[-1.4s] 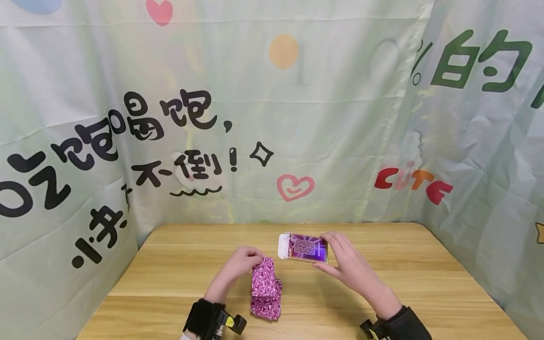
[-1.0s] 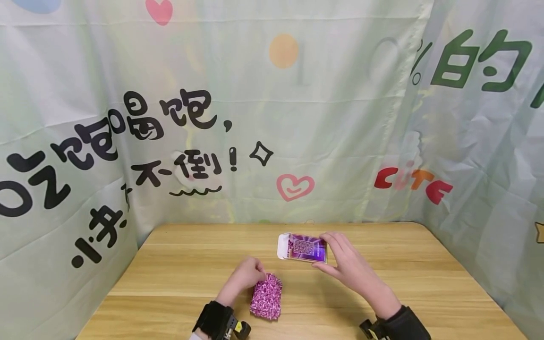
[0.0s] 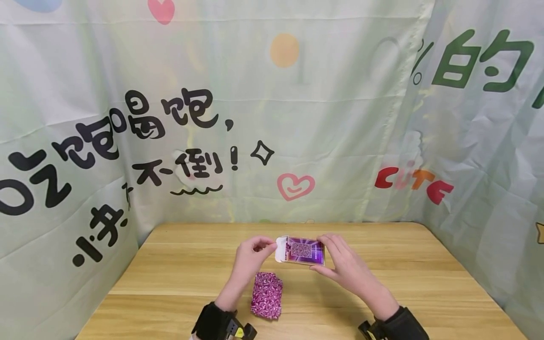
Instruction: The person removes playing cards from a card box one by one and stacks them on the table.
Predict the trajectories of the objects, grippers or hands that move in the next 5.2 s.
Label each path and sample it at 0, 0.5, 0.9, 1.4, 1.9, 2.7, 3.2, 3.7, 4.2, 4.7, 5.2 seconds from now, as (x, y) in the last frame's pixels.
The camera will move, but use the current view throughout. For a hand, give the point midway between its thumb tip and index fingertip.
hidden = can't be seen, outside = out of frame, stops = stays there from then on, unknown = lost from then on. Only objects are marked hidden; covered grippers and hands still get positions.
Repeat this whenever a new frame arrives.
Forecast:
pink patterned playing card: hidden hidden (281, 250) (274, 242) (260, 249) (267, 296) stops
pink patterned playing card: hidden hidden hidden hidden hidden hidden hidden hidden hidden (280, 250) (265, 243)
left hand: (280, 246) (288, 256) (282, 250) (264, 237) (257, 235) (273, 279) (274, 260) (287, 247) (287, 255) (278, 250) (254, 234)

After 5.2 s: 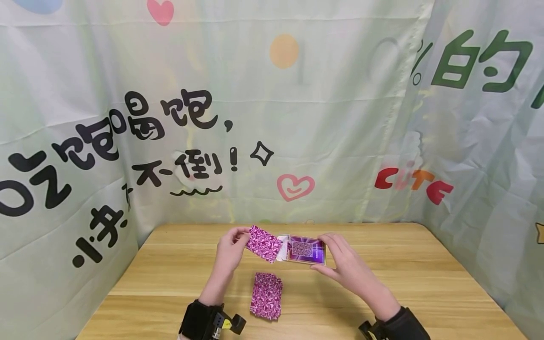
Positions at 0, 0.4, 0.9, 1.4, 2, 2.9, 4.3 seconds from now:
pink patterned playing card: (264, 244) (260, 270) (266, 297) (266, 297) (266, 297) (266, 297) hidden
pink patterned playing card: hidden hidden hidden hidden hidden (280, 251) (266, 296)
left hand: (254, 235) (263, 251) (269, 277) (269, 271) (279, 245) (282, 250) (274, 278)

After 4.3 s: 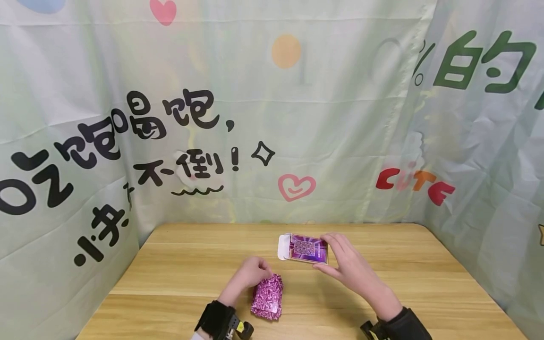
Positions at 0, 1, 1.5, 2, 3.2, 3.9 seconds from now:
pink patterned playing card: hidden hidden hidden (281, 253) (267, 296) (267, 297)
left hand: (274, 278) (281, 246) (289, 253) (284, 253) (273, 278) (270, 275)

